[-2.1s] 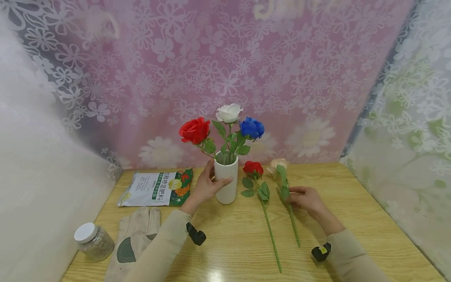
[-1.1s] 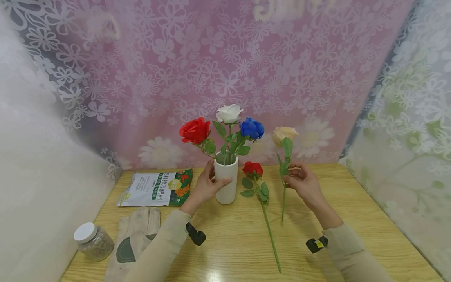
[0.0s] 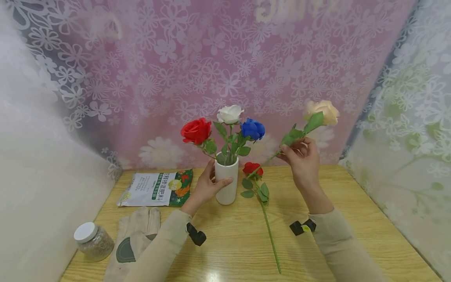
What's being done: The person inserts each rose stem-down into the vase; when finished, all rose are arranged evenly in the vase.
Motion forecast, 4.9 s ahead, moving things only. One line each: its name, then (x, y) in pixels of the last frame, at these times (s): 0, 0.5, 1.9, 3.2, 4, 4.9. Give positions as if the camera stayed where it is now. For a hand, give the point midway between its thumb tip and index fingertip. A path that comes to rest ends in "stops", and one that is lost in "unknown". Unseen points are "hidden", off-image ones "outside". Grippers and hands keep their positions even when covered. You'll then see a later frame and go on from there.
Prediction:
peach rose: (296, 138) (290, 129) (243, 131) (224, 144) (228, 150) (228, 150)
right hand: (292, 143) (285, 135) (239, 142) (226, 162) (252, 158) (271, 177)

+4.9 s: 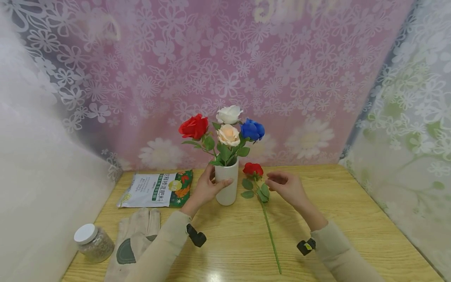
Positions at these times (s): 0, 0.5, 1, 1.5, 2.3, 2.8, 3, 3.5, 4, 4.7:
red rose: (263, 204) (263, 204) (263, 204) (263, 205) (267, 199) (274, 173) (282, 161) (293, 145) (303, 133) (298, 124)
right hand: (270, 178) (273, 194) (271, 204) (267, 208) (271, 201) (279, 178) (285, 169) (289, 154) (294, 137) (288, 128)

